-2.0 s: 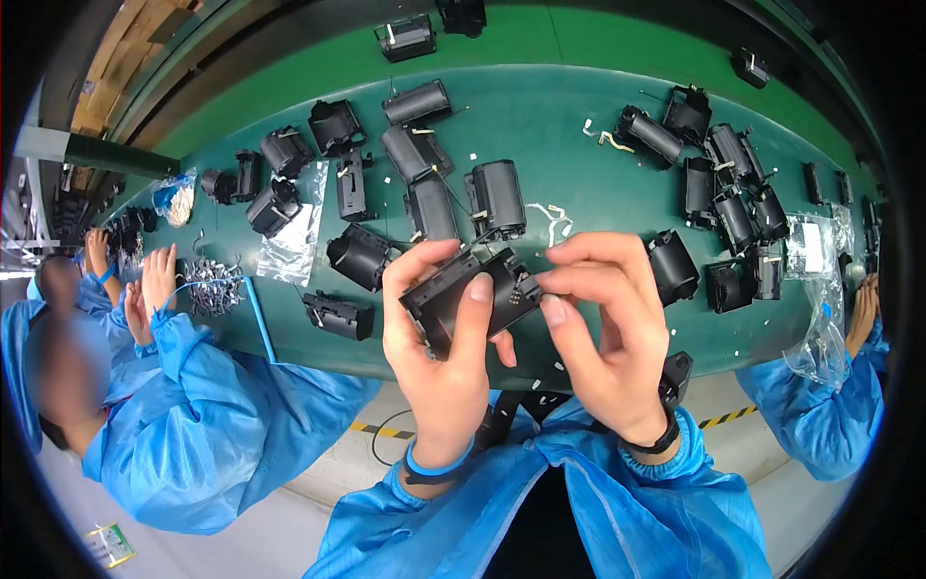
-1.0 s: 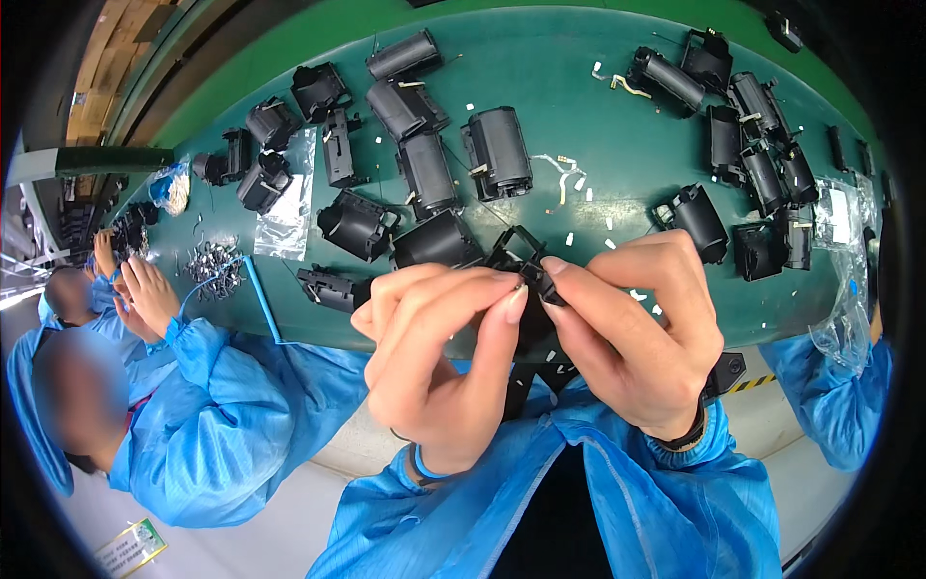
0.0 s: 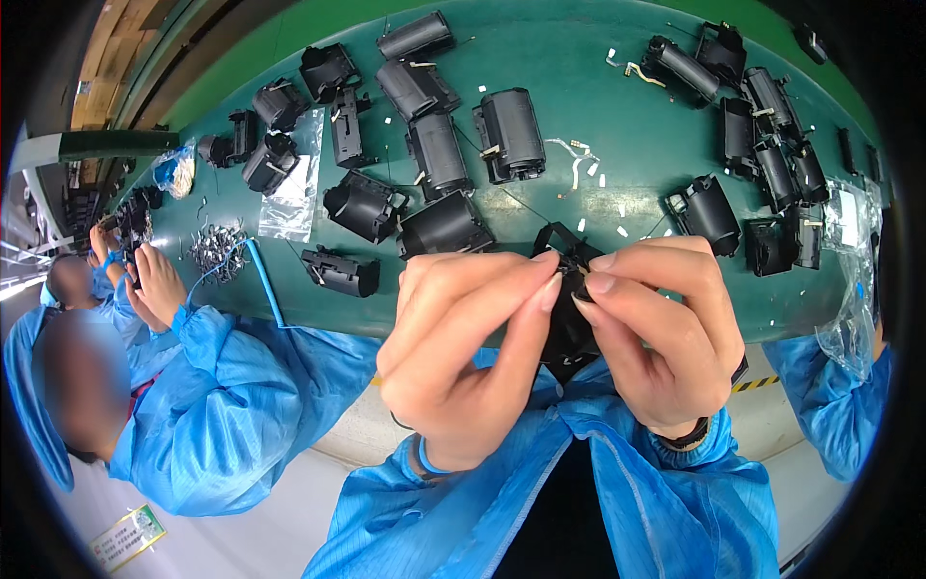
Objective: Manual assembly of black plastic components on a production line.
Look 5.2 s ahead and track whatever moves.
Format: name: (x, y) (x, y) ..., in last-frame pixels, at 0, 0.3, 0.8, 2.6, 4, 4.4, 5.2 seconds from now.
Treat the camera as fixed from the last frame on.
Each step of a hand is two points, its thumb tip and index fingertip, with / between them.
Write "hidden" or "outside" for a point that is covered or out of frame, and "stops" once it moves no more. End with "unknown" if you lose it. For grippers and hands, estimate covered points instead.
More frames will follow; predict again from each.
black plastic housing: (567, 282) (575, 275) (574, 301) (534, 242) (535, 243) (547, 241) outside
left hand: (539, 281)/(535, 251) (557, 304)/(572, 267) (540, 314)/(544, 274) (548, 317)/(542, 292) unknown
right hand: (580, 298)/(598, 279) (592, 302)/(605, 271) (588, 325)/(600, 314) (582, 301)/(592, 288) (598, 295)/(593, 270) (594, 308)/(605, 222) outside

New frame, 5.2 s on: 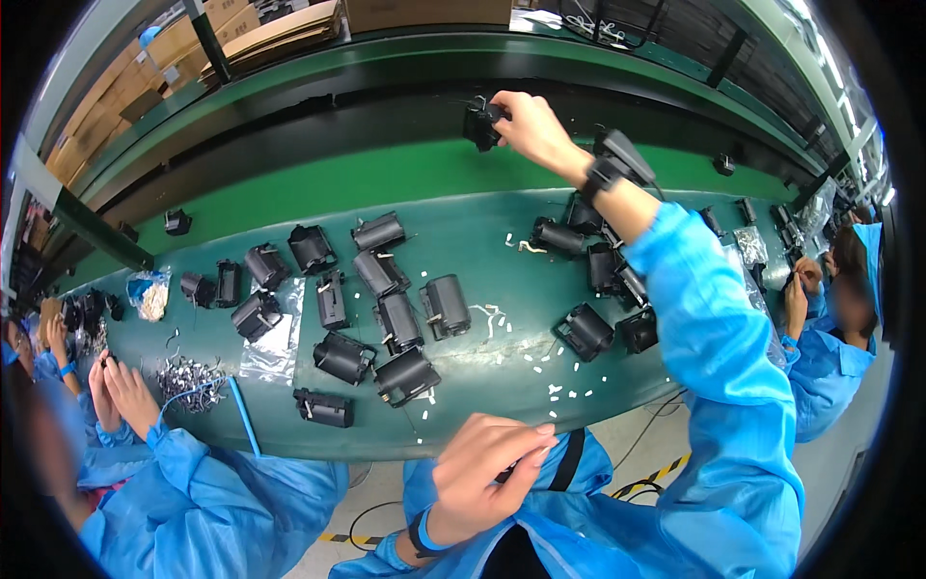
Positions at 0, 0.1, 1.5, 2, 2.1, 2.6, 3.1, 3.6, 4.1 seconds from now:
black plastic housing: (485, 123) (492, 134) (541, 136) stops
black plastic housing: (584, 331) (584, 331) (497, 370) (496, 358) stops
thin flex ribbon cable: (485, 308) (485, 308) (497, 299) (542, 279) (557, 297) (557, 325) (521, 332) (494, 313) (512, 335)
left hand: (538, 439)/(541, 423) (539, 445)/(547, 434) (495, 410)/(506, 391) (483, 380)/(481, 356) (481, 359)/(475, 333) (513, 362)/(510, 346) (517, 391)/(474, 338) (494, 379)/(494, 363) (523, 346)/(513, 331)
right hand: (496, 121)/(492, 114) (500, 125)/(501, 118) (510, 317)/(515, 305) (505, 320)/(509, 308) (507, 340)/(514, 330) (535, 363)/(527, 347) (535, 378)/(526, 363) (520, 369)/(521, 360) (548, 336)/(551, 340)

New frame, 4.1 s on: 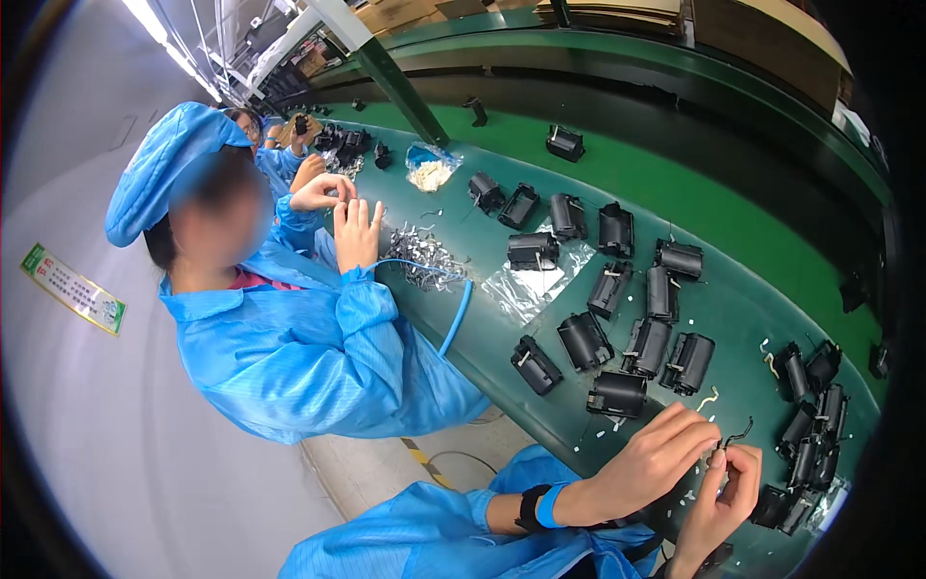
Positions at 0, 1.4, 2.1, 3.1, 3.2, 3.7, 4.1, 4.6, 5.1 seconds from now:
black plastic housing: (680, 438) (680, 438) (671, 495) (677, 468) (677, 468) (670, 469) (668, 448) (672, 417) (670, 427)
thin flex ribbon cable: (731, 439) (720, 465) (729, 470) (729, 456) (735, 452) (697, 479) (720, 463) (723, 446) (701, 444)
left hand: (705, 447)/(712, 429) (657, 444)/(679, 413) (671, 479)/(700, 452) (642, 447)/(640, 395) (634, 501)/(645, 443) (647, 502)/(671, 433) (671, 452)/(679, 430) (659, 427)/(662, 398) (656, 438)/(656, 399)
right hand: (722, 455)/(722, 459) (698, 498)/(708, 495) (726, 492)/(729, 492) (726, 473)/(727, 473) (740, 465)/(738, 464) (691, 494)/(692, 498) (703, 499)/(712, 496) (703, 489)/(726, 489) (682, 479)/(707, 478)

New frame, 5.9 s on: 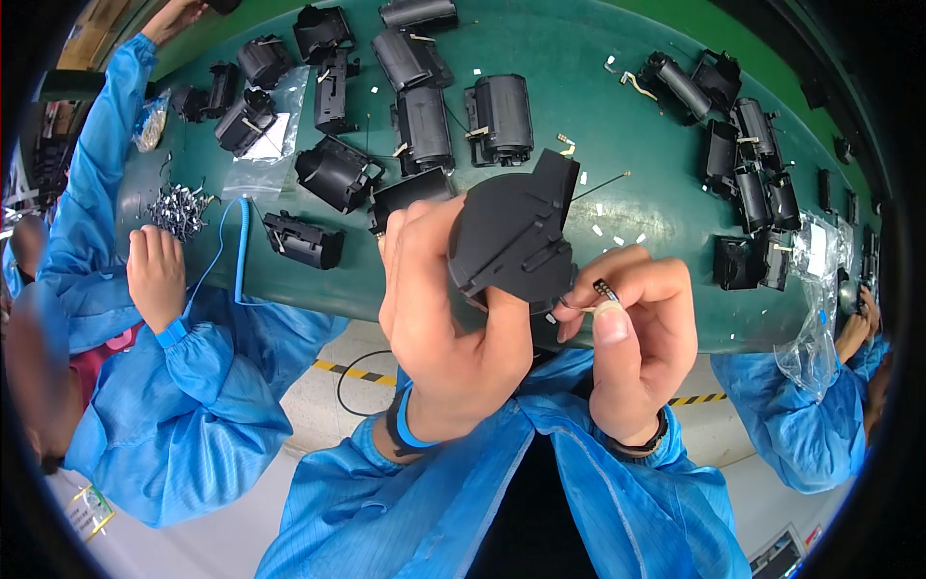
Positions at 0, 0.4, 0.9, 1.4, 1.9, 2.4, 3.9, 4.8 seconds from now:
black plastic housing: (515, 236) (486, 213) (480, 213) (485, 191) (461, 219) (500, 270) (574, 286) (585, 297)
thin flex ribbon cable: (590, 305) (569, 287) (557, 283) (535, 257) (538, 253) hidden hidden hidden
left hand: (507, 252)/(476, 207) (500, 237)/(455, 190) (491, 237)/(453, 188) (484, 225)/(464, 182) (486, 211)/(480, 184) (477, 271)/(440, 205) (546, 298)/(555, 277) (558, 308)/(571, 287)
right hand: (594, 314)/(614, 296) (565, 286)/(595, 282) (556, 291)/(581, 285) (538, 281)/(556, 268) (517, 288)/(531, 255) (571, 270)/(572, 266) (581, 298)/(595, 265) (585, 309)/(607, 283)

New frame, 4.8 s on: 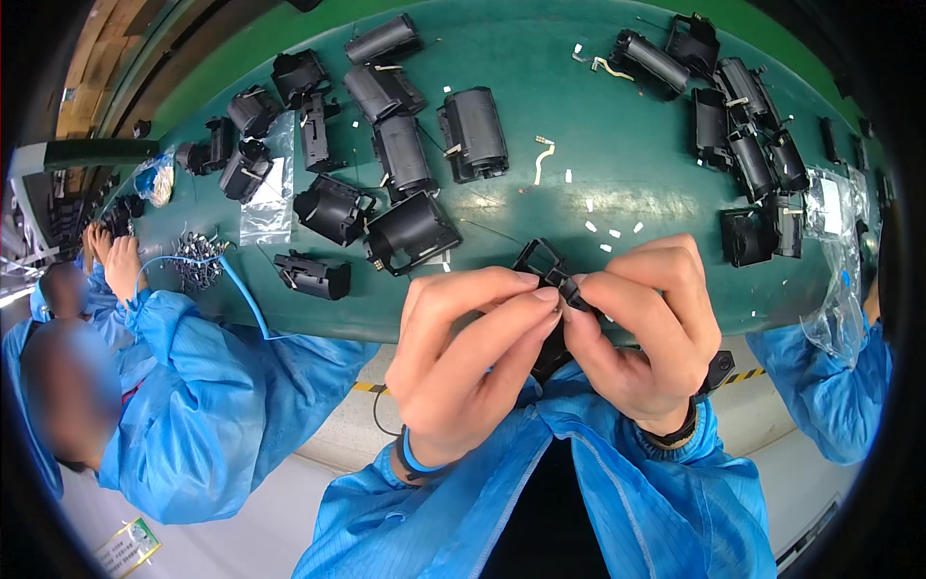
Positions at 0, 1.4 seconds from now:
black plastic housing: (550, 297) (550, 317)
right hand: (575, 310)/(586, 279) (579, 321)/(578, 300)

